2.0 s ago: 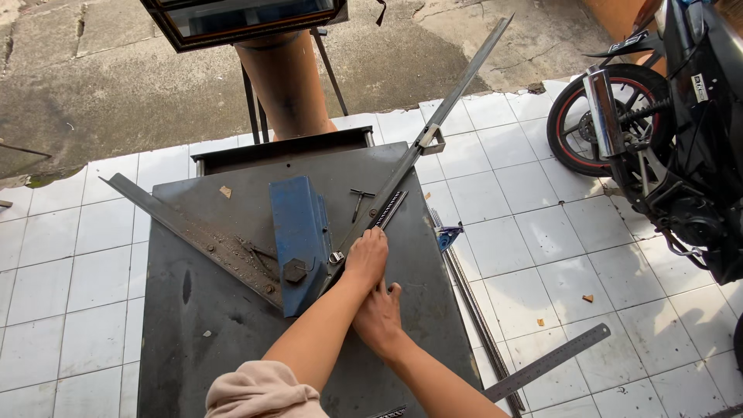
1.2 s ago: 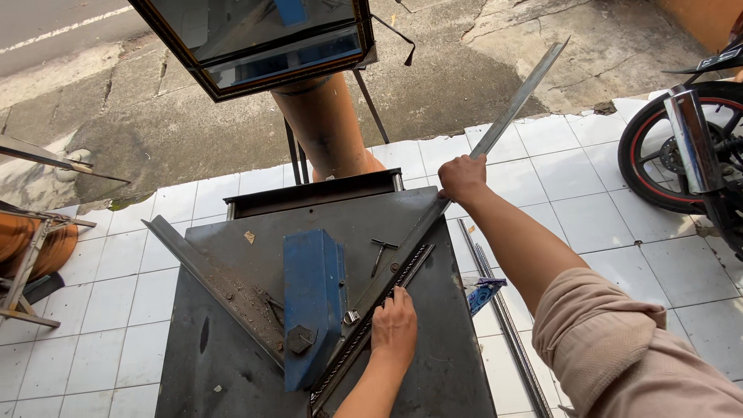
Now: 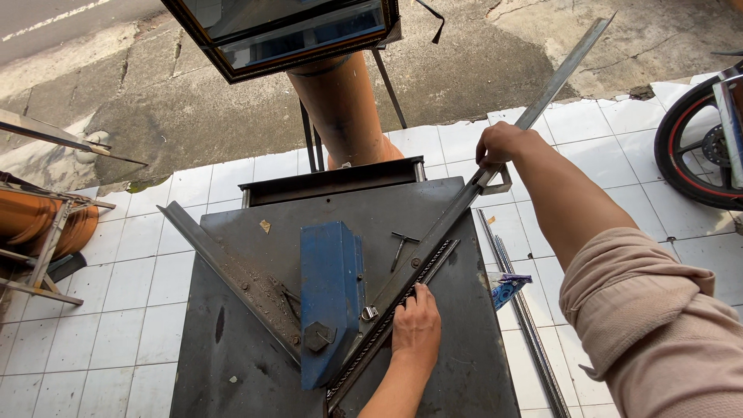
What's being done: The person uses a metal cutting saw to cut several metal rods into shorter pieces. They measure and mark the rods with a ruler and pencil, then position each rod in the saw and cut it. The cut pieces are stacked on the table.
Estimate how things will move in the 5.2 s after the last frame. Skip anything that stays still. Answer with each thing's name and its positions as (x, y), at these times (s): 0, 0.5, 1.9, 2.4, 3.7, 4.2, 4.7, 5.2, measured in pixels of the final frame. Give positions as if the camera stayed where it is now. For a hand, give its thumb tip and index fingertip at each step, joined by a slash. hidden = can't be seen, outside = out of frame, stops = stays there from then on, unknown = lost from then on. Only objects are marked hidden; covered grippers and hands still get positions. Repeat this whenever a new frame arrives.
gold-backed frame molding piece: (390, 325) (393, 320) (388, 327) (389, 329) outside outside outside outside
metal sliding stop block: (493, 178) (480, 197) (459, 229) (457, 225) (451, 252) stops
left hand: (421, 311)/(424, 288) (423, 311)/(424, 286) (426, 312)/(425, 287) (425, 318)/(424, 289) outside outside outside outside
right hand: (482, 168)/(479, 166) (470, 164)/(457, 159) (446, 226)/(444, 213) (445, 218)/(453, 197) outside/(511, 414) outside outside outside

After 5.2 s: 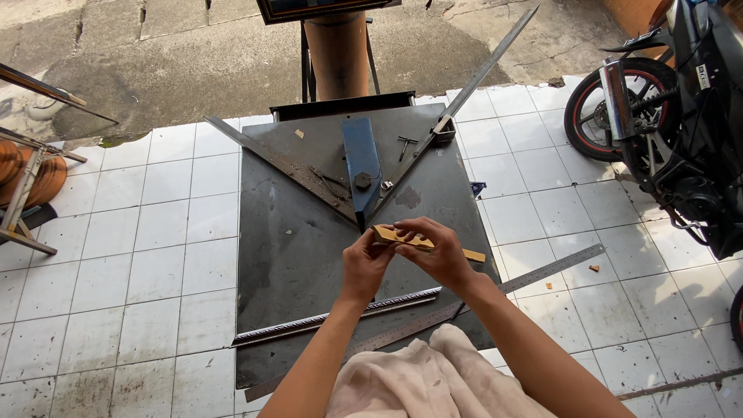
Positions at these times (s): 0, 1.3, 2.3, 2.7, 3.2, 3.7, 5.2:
gold-backed frame molding piece: (427, 244) (372, 240) (388, 239) (394, 238) (374, 243) (400, 240) (356, 310)
strip of tan tape: (401, 236) (534, 179) (451, 212) (424, 237) (484, 220) (558, 200) (446, 224)
left hand: (403, 245)/(395, 227) (319, 241)/(312, 236) (316, 238)/(313, 234) (326, 235)/(322, 232) (304, 242)/(301, 239) (334, 231)/(331, 229) (294, 318)/(287, 321)
right hand: (394, 251)/(392, 224) (561, 171)/(568, 175) (460, 200)/(457, 198) (435, 215)/(431, 220) (513, 195)/(512, 195) (497, 191)/(514, 171) (414, 248)/(429, 259)

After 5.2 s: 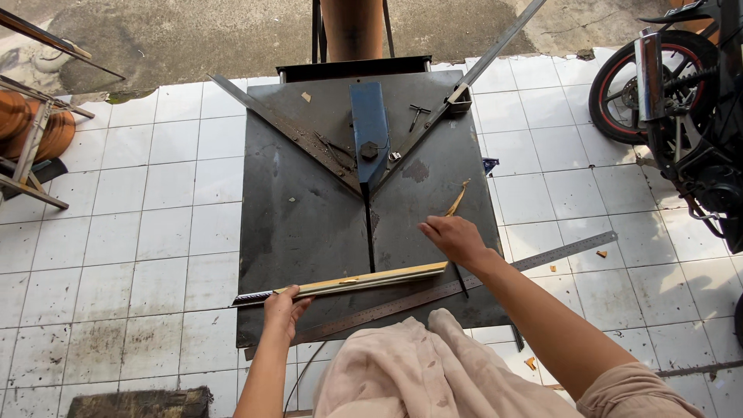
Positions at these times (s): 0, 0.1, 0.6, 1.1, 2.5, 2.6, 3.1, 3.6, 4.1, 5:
gold-backed frame molding piece: (360, 281) (358, 298) (361, 311) (361, 293) stops
short dark patterned frame molding: (331, 286) (331, 286) (331, 266) (300, 239) (309, 150) (307, 142) (307, 142) (300, 168) (274, 247) (456, 222)
small molding offcut: hidden hidden hidden hidden hidden hidden (372, 200) (370, 227) (369, 240) (505, 149)
left hand: (297, 285)/(290, 288) (292, 305)/(291, 306) (289, 301)/(270, 322) (305, 243)/(302, 246) (343, 185)/(318, 164) (341, 177)/(316, 156) (341, 176)/(316, 154) (328, 210)/(318, 179) (311, 239)/(303, 231) (472, 229)/(466, 218)
right hand: (422, 223)/(436, 236) (405, 254)/(413, 251) (375, 266)/(376, 259) (380, 269)/(375, 246) (424, 221)/(413, 202) (424, 211)/(412, 193) (423, 214)/(410, 193) (376, 238)/(372, 230) (377, 246)/(366, 238) (507, 146)/(512, 147)

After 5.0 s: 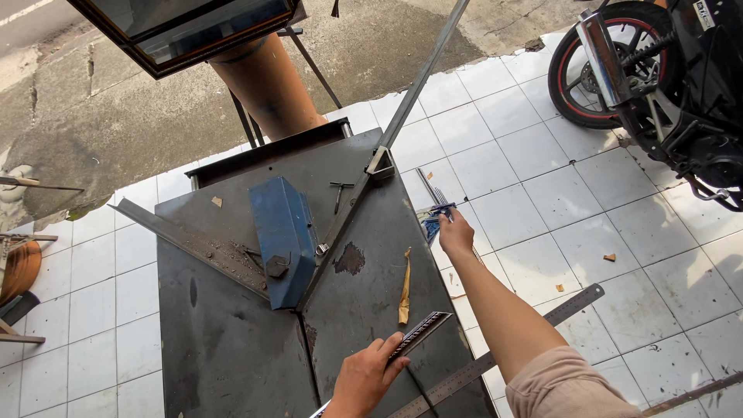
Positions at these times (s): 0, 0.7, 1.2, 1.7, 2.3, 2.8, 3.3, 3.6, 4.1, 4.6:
short dark patterned frame molding: (377, 366) (339, 339) (338, 291) (334, 264) (330, 228) (337, 259) (355, 315) (319, 404) outside outside
patterned molding offcut: hidden hidden hidden hidden hidden (276, 349) (220, 399) outside outside (495, 320)
left hand: (406, 358)/(400, 337) (343, 357)/(320, 327) (220, 382)/(190, 368) (223, 368)/(191, 351) (217, 325)/(189, 311) (221, 369)/(192, 352) outside outside outside outside
right hand: (442, 213)/(450, 209) (366, 278)/(369, 290) (315, 313)/(322, 280) (314, 284)/(321, 255) (329, 248)/(320, 220) (332, 290)/(324, 256) (327, 341)/(319, 337) outside outside (508, 334)/(508, 327)

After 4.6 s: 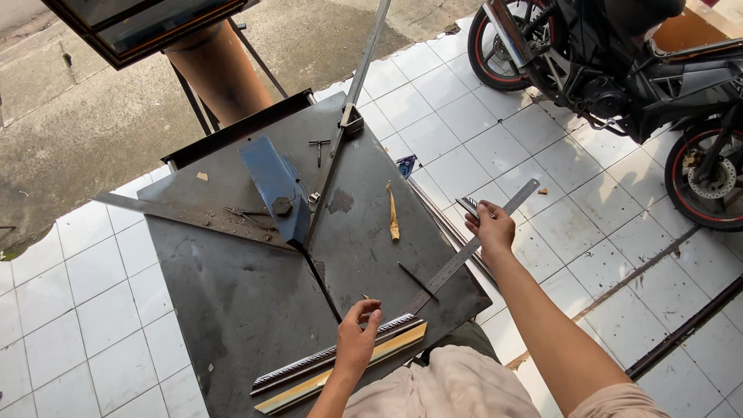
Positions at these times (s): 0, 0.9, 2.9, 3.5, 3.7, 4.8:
long dark patterned frame molding: (456, 232) (456, 232) (556, 194) (591, 184) (603, 155) (462, 192)
left hand: (379, 311)/(382, 306) (522, 195)/(524, 221) unknown
right hand: (481, 206)/(480, 204) (586, 115)/(574, 121) (572, 200)/(572, 206) (611, 182)/(617, 183) (640, 173)/(639, 181) (570, 148)/(566, 164)

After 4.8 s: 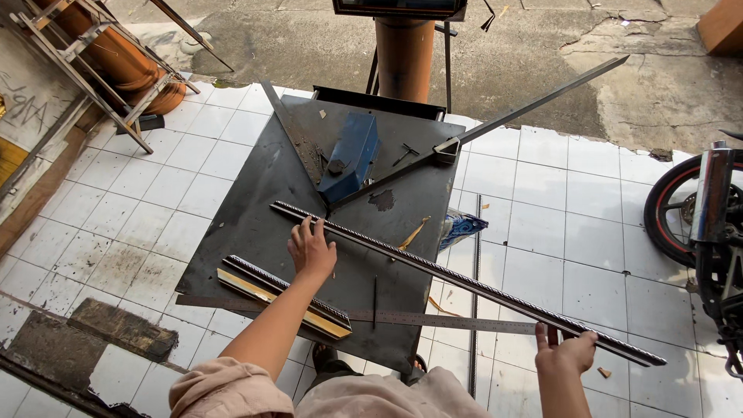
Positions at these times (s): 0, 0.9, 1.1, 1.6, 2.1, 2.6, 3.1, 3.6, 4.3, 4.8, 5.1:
long dark patterned frame molding: (464, 282) (252, 153) (270, 138) (275, 126) (273, 122) (275, 115) (265, 138) (261, 191) (258, 201) (280, 223) (287, 225)
small molding offcut: hidden hidden hidden hidden hidden (333, 205) (330, 229) (465, 219) hidden hidden hidden
left hand: (331, 248)/(325, 228) (286, 200)/(273, 179) (292, 183)/(283, 161) (297, 171)/(290, 152) (296, 167)/(287, 147) (301, 163)/(293, 145) (282, 195)/(283, 172) (314, 248)/(300, 229) (294, 234)/(291, 223) (317, 236)/(316, 224) (267, 236)/(270, 222)
right hand: (596, 337)/(586, 350) (327, 246)/(332, 242) (336, 245)/(347, 238) (341, 254)/(352, 242) (342, 250)/(353, 236) (348, 250)/(355, 232) (328, 232)/(331, 227) (462, 214)/(460, 219) (433, 258)/(431, 258) (354, 229)/(350, 240) (368, 221)/(381, 226)

